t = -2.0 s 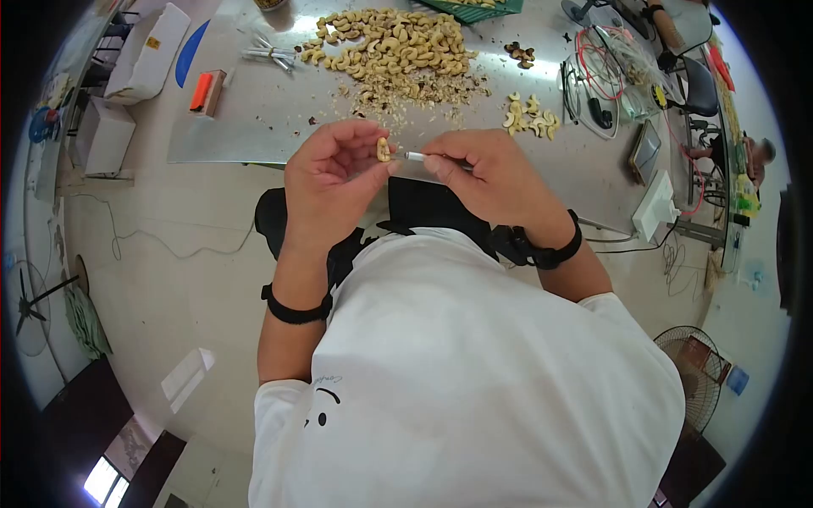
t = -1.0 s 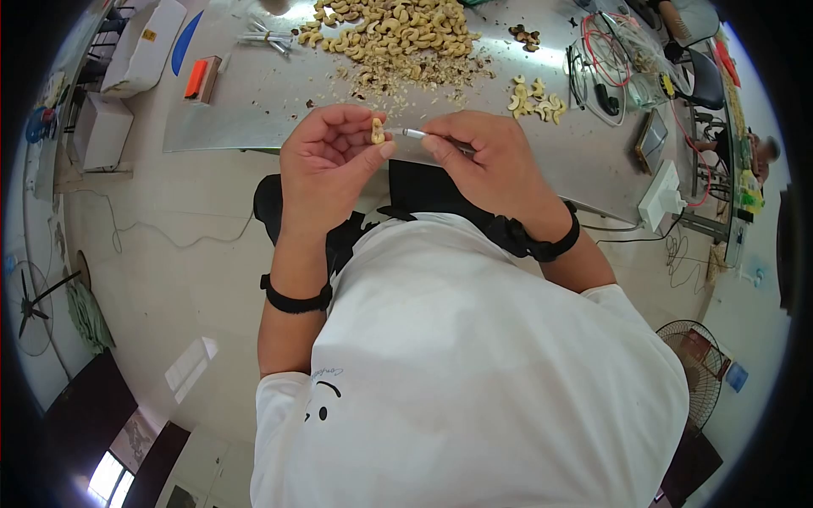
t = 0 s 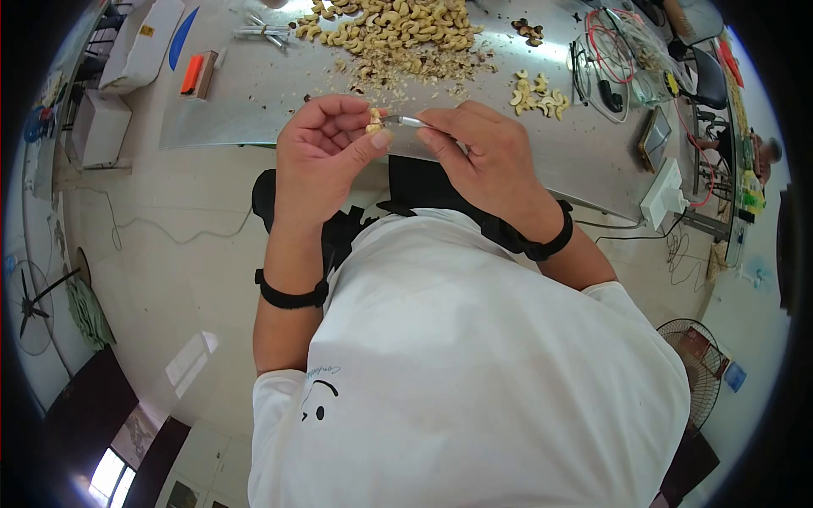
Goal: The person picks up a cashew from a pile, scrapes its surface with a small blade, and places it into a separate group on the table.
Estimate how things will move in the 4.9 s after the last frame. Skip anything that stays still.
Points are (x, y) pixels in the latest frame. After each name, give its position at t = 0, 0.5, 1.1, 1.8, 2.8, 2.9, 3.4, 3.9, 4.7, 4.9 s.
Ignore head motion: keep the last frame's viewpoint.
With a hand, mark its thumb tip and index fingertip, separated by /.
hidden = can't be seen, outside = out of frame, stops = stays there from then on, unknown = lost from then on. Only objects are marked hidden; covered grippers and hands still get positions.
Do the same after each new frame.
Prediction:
pale cashew nut: (375, 121) (372, 121) (382, 120) (392, 113) stops
small silver craft knife: (418, 123) (420, 124) (420, 131) (428, 122) (434, 115) (438, 108) (430, 118) (433, 123) (437, 115) (435, 122)
left hand: (380, 135)/(364, 106) (384, 138)/(373, 107) (393, 141)/(383, 107) (402, 128)/(390, 101) (408, 120)/(389, 99) (408, 119)/(388, 101) (406, 120)/(382, 103) (408, 125)/(386, 103) stops
right hand: (425, 135)/(426, 124) (431, 132)/(428, 123) (429, 141)/(429, 137) (437, 131)/(437, 131) (442, 125)/(442, 123) (443, 119)/(444, 118) (438, 128)/(439, 128) stops

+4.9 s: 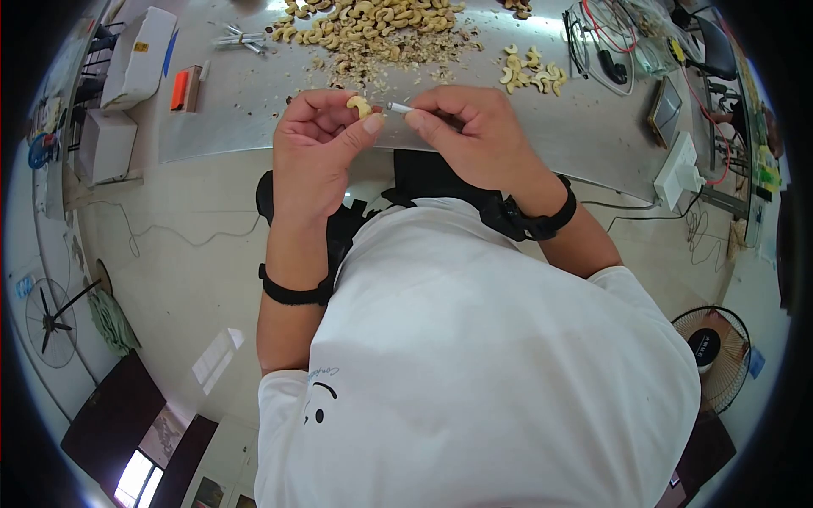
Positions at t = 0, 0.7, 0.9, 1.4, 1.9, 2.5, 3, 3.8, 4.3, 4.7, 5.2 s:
left hand: (374, 123)/(353, 98) (363, 119)/(351, 97) (367, 120)/(357, 101) (371, 123)/(363, 100) (372, 123)/(362, 95) (377, 129)/(360, 102) (379, 127)/(363, 102) (373, 126)/(354, 106) (378, 127)/(358, 112) stops

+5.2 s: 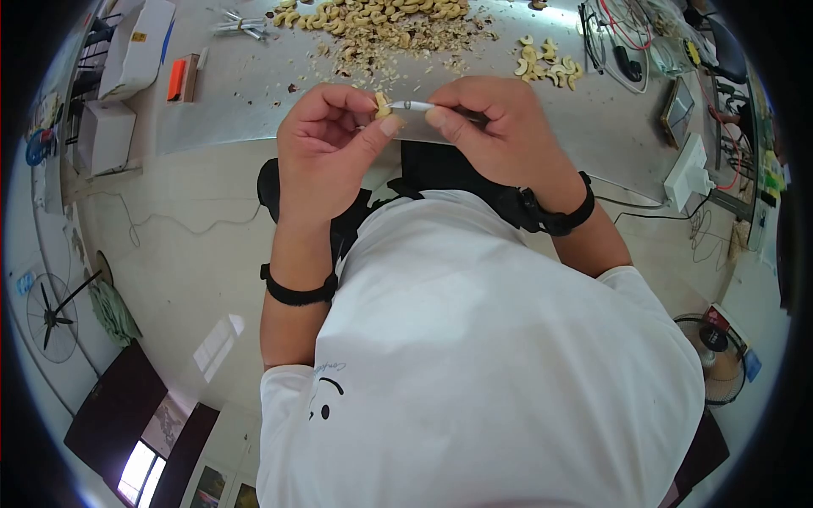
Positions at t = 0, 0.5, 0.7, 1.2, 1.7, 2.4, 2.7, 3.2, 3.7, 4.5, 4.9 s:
pale cashew nut: (382, 105) (387, 101) (382, 103) (389, 108) (376, 102) (373, 100) (367, 97) (360, 98) (364, 99) (380, 96) (380, 96)
left hand: (395, 124)/(373, 104) (398, 120)/(376, 100) (393, 123)/(371, 104) (395, 128)/(374, 105) (382, 117)/(366, 86) (372, 117)/(361, 88) (363, 113)/(352, 85) (362, 113)/(346, 93) (368, 113)/(349, 94) (381, 115)/(369, 83) (381, 113)/(360, 88)
right hand: (434, 116)/(437, 111) (433, 115)/(437, 113) (435, 108)/(439, 106) (432, 107)/(436, 105) (430, 116)/(429, 114) (429, 122)/(430, 119) (422, 121)/(426, 117) (416, 117)/(418, 114) (419, 120)/(420, 116) (433, 118)/(434, 115) (435, 120)/(439, 116)

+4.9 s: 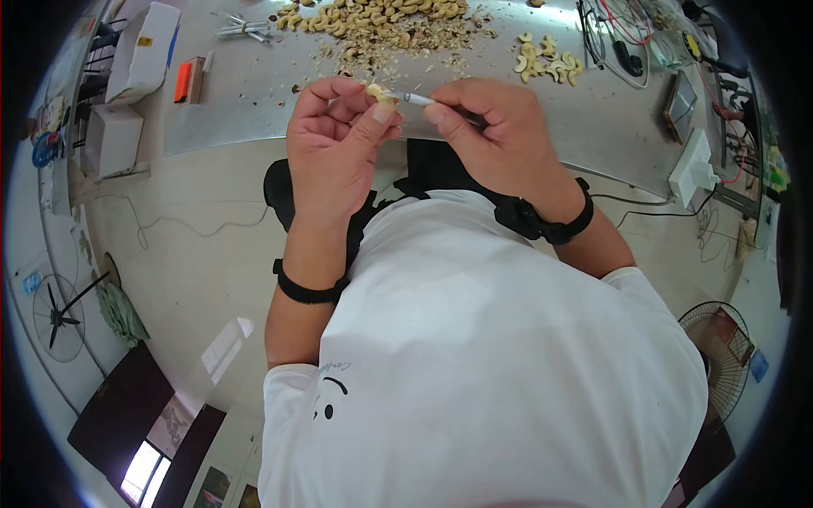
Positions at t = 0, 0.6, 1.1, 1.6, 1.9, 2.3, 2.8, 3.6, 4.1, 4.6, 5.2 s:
pale cashew nut: (379, 93) (388, 100) (384, 94) (384, 94) (388, 105) (388, 96) (394, 98) (395, 103) (386, 94) (394, 83) (394, 90)
small silver craft knife: (424, 102) (433, 86) (426, 103) (425, 102) (426, 96) (428, 108) (430, 104) (434, 98) (435, 92) (440, 91) (435, 96)
left hand: (380, 109)/(359, 85) (393, 115)/(368, 90) (392, 111)/(367, 86) (395, 114)/(368, 87) (397, 121)/(369, 93) (398, 117)/(371, 96) (404, 120)/(380, 102) (397, 115)/(376, 90) (383, 105)/(371, 75) (390, 100)/(380, 64) (396, 108)/(384, 72)

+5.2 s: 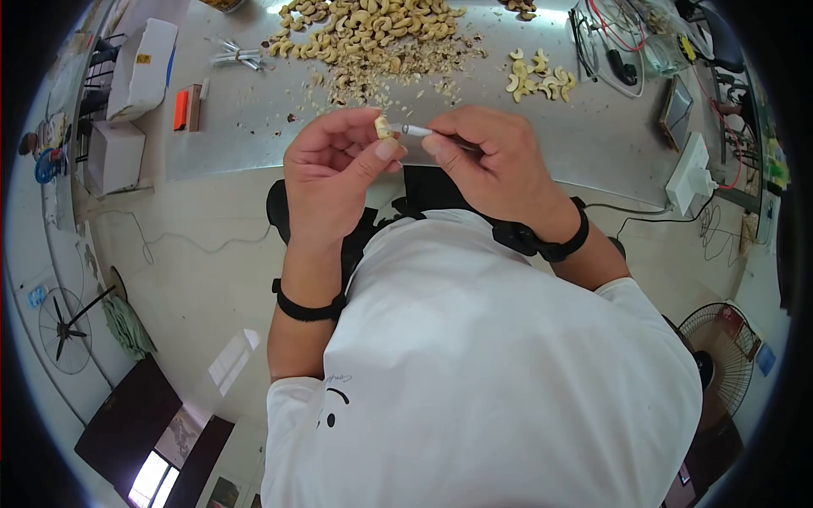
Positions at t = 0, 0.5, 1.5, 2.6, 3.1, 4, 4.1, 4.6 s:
pale cashew nut: (382, 128) (385, 128) (387, 136) (360, 145) (364, 145) (360, 146) (363, 150) (368, 154)
small silver craft knife: (423, 132) (422, 140) (426, 128) (406, 146) (401, 148) (400, 148) (402, 143) (406, 144)
left hand: (385, 147)/(372, 110) (389, 146)/(367, 121) (397, 149)/(383, 122) (373, 150)/(348, 150) (373, 154)/(355, 149) (366, 154)/(340, 169) (369, 156)/(342, 172) (371, 163)/(345, 180)
right hand: (429, 145)/(434, 138) (430, 152)/(434, 146) (435, 139)/(441, 133) (414, 159)/(417, 153) (409, 160)/(416, 154) (409, 160)/(416, 154) (410, 158)/(417, 152) (414, 155)/(419, 154)

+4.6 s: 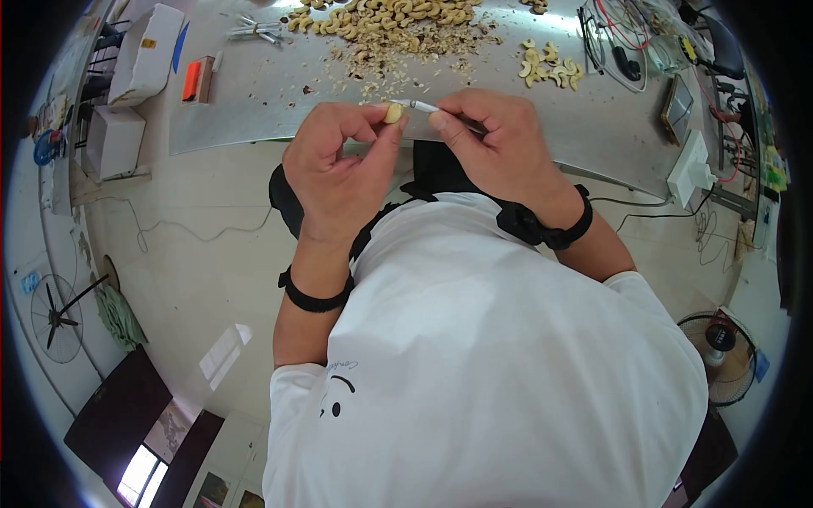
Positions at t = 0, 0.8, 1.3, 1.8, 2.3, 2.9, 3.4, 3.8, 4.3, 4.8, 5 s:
pale cashew nut: (394, 113) (383, 111) (386, 116) (392, 119) (366, 113) (358, 113) (356, 132) (347, 127) (361, 119) (369, 120) (371, 121)
small silver craft knife: (431, 108) (426, 117) (430, 95) (418, 101) (418, 100) (412, 114) (422, 115) (407, 124) (408, 121) (417, 126) (419, 125)
left hand: (396, 123)/(370, 137) (389, 121)/(363, 140) (383, 126)/(372, 111) (393, 143)/(373, 127) (372, 128)/(357, 106) (364, 133)/(346, 116) (375, 139)/(342, 122) (366, 124)/(339, 122) (372, 131)/(352, 115) (383, 136)/(353, 106) (384, 137)/(355, 107)
right hand: (439, 119)/(443, 119) (434, 127)/(438, 125) (429, 109)/(429, 109) (398, 127)/(403, 117) (407, 121)/(406, 116) (412, 133)/(417, 127) (431, 125)/(420, 121) (428, 143)/(402, 115) (430, 136)/(410, 118) (432, 133)/(418, 123) (433, 132)/(420, 122)

